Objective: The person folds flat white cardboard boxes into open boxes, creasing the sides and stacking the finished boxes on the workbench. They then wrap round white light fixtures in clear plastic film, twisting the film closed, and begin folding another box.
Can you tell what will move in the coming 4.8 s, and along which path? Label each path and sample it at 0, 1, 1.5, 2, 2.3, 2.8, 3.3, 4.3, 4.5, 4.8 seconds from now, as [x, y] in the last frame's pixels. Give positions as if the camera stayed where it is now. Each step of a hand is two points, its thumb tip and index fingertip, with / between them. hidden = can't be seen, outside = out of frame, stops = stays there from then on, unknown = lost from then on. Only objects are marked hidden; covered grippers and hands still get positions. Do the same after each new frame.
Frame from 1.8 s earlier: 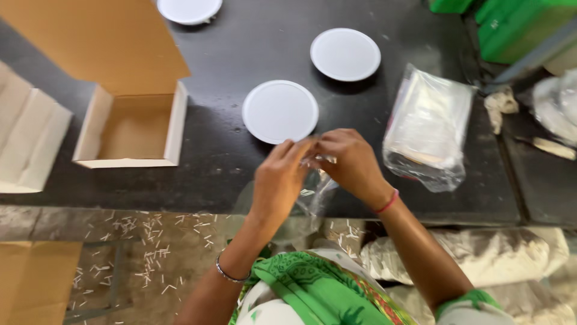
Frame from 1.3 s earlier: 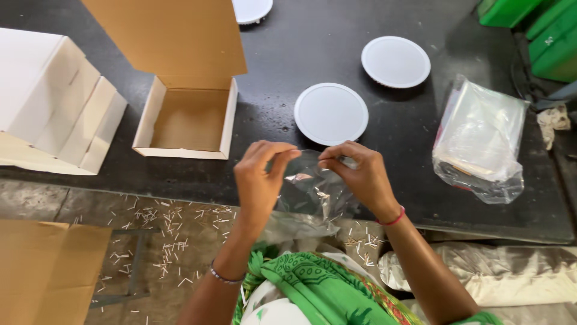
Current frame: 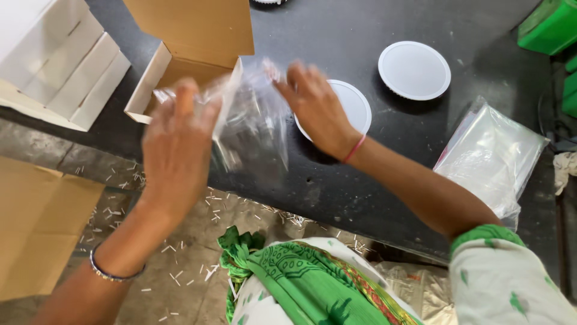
round white light fixture: [335, 113] [389, 103] [360, 174] [329, 171] [331, 176] [361, 152] [354, 135] [368, 131] [366, 174] [368, 193]
clear plastic bag: [243, 122] [275, 125] [302, 136] [270, 167] [264, 162] [360, 135] [355, 128] [368, 132] [360, 154] [361, 177]
left hand: [198, 126]/[212, 103] [289, 163]/[298, 117] [314, 186]/[328, 144] [317, 152]/[313, 126] [321, 134]/[316, 134] [394, 168]/[379, 142] [340, 178]/[339, 165] [341, 134]/[351, 133] [322, 126]/[332, 138] [339, 151]/[340, 154]
right hand: [296, 98]/[272, 74] [427, 96]/[420, 98] [404, 167]/[392, 166] [366, 175]/[357, 165] [369, 179]/[359, 170] [388, 176]/[382, 167] [378, 158]/[370, 152] [450, 138]/[435, 133] [416, 138]/[400, 136] [386, 159]/[367, 158]

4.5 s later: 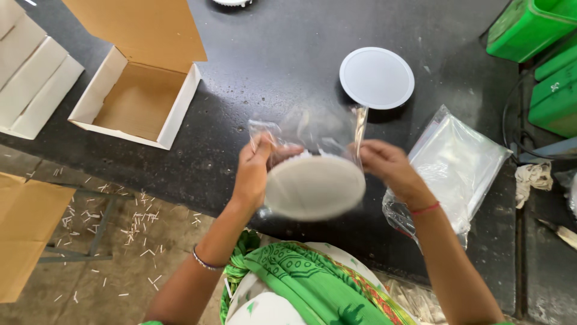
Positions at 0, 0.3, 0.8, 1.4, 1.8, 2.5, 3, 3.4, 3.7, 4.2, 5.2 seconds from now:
round white light fixture: [314, 187] [313, 207] [312, 209] [313, 212] [311, 213] [310, 207] [304, 200] [279, 88] [280, 74] stops
clear plastic bag: [311, 165] [310, 190] [312, 202] [313, 206] [311, 210] [311, 206] [306, 202] [279, 92] [281, 79] stops
left hand: [268, 137]/[278, 150] [282, 164]/[285, 167] [309, 155]/[307, 149] [316, 172]/[301, 153] [309, 176]/[309, 170] [307, 187]/[302, 170] [292, 167]/[292, 152] [265, 70]/[258, 58] [310, 111]/[309, 84] [389, 217]/[410, 195] [424, 240]/[441, 226]
right hand: [366, 150]/[353, 147] [333, 172]/[317, 169] [320, 176]/[317, 173] [318, 176]/[313, 174] [318, 178]/[318, 177] [323, 171]/[308, 171] [320, 168]/[323, 155] [389, 223]/[391, 216] [410, 214]/[409, 206] [411, 217]/[414, 217] [444, 241]/[443, 232]

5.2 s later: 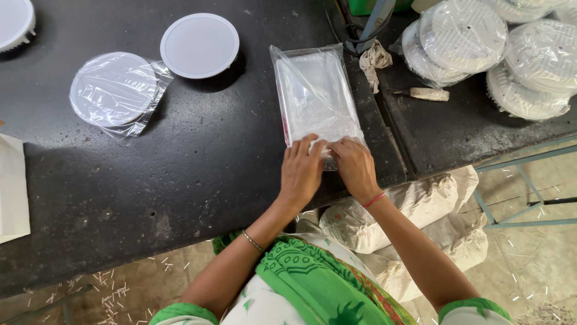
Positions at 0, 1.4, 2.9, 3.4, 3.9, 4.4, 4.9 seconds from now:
clear plastic bag: hidden hidden hidden hidden [317, 111] [328, 129] [396, 193]
left hand: [320, 161]/[323, 141] [318, 158]/[319, 142] [309, 143]/[308, 139] [322, 146]/[320, 133] [311, 129]/[313, 122] [308, 125]/[311, 118] [311, 124]/[315, 106]
right hand: [335, 152]/[331, 146] [336, 156]/[334, 154] [328, 140]/[335, 137] [337, 139]/[333, 136] [343, 147]/[338, 143] [391, 151]/[380, 149] [479, 101]/[466, 104]

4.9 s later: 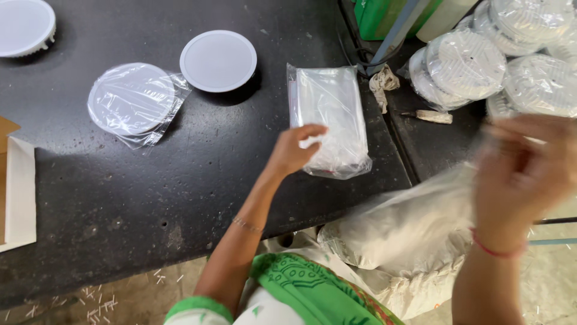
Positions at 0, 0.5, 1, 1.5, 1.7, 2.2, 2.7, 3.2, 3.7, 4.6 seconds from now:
clear plastic bag: [415, 212] [242, 173] [141, 187] [131, 197] [158, 192] [156, 173] [139, 196] [130, 210] [76, 171] [114, 166]
left hand: [325, 141]/[329, 124] [168, 146]/[167, 144] [96, 198]/[62, 199] [156, 180]/[157, 176] [130, 179]/[125, 177] [115, 167]/[116, 162] [74, 189]/[70, 183] [65, 188]/[81, 193] [11, 224]/outside [169, 226]/[157, 186]
right hand: [496, 130]/[485, 132] [284, 106]/[283, 106] [207, 207]/[202, 204] [201, 191]/[197, 186] [226, 184]/[217, 180] [183, 155]/[164, 140] [149, 151]/[145, 142] [145, 144]/[132, 141] [106, 108]/[93, 114] [119, 195]/[95, 159]

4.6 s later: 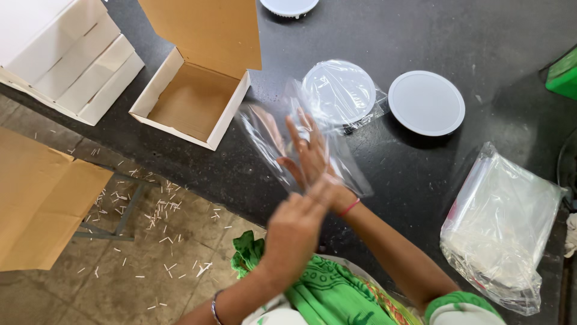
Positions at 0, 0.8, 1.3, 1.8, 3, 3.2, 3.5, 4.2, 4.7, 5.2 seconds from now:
round white light fixture: [426, 103] [425, 103] [439, 164] [341, 199] [303, 175] [327, 183] [325, 217] [326, 222] stops
clear plastic bag: [302, 144] [293, 155] [290, 160] [276, 168] [313, 186] [347, 181] [339, 200] [330, 211] [327, 217] [327, 217]
left hand: [312, 220]/[330, 187] [310, 192]/[324, 171] [319, 203]/[334, 170] [321, 216]/[334, 183] [305, 204]/[319, 184] [307, 194]/[309, 169] [314, 194]/[316, 179] [334, 167]/[333, 159] [366, 213]/[355, 190] [330, 190]/[328, 174]
right hand: [280, 162]/[287, 127] [421, 135]/[425, 113] [485, 143]/[475, 148] [383, 203]/[371, 200] [367, 176]/[372, 157] [445, 159]/[460, 135] [365, 183]/[353, 178] [336, 198]/[326, 187] [339, 199]/[331, 186] [337, 187]/[338, 190]

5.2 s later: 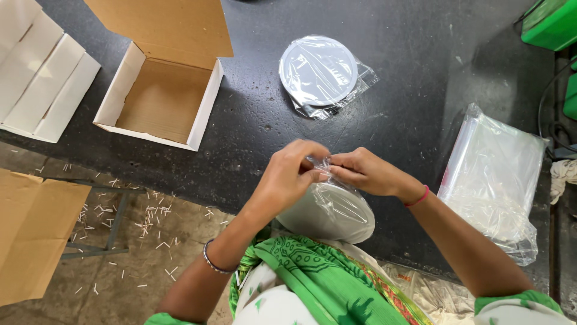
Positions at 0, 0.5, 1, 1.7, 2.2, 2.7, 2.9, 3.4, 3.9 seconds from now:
round white light fixture: [325, 209] [326, 207] [336, 189] [207, 147] [208, 151] [208, 151] hidden hidden hidden
clear plastic bag: [325, 203] [327, 205] [334, 185] [207, 144] [206, 149] [206, 149] hidden hidden hidden
white cardboard box with hinged lid: [160, 96] [160, 96] [164, 94] [212, 147] [219, 144] [215, 146] [219, 148] [216, 147] [171, 75]
left hand: [326, 176]/[321, 160] [314, 178]/[322, 175] [217, 137]/[190, 107] [252, 203]/[245, 186] [88, 106]/[59, 101] [134, 143]/[99, 110] [163, 190]/[165, 167] [211, 215]/[180, 183] [101, 80]/[41, 55]
right hand: [332, 170]/[332, 173] [335, 171]/[334, 169] [356, 165]/[353, 158] [240, 171]/[233, 167] [227, 39]/[229, 14] [244, 83]/[226, 58] [273, 117]/[253, 112] [277, 166]/[258, 136] [212, 26]/[213, 2]

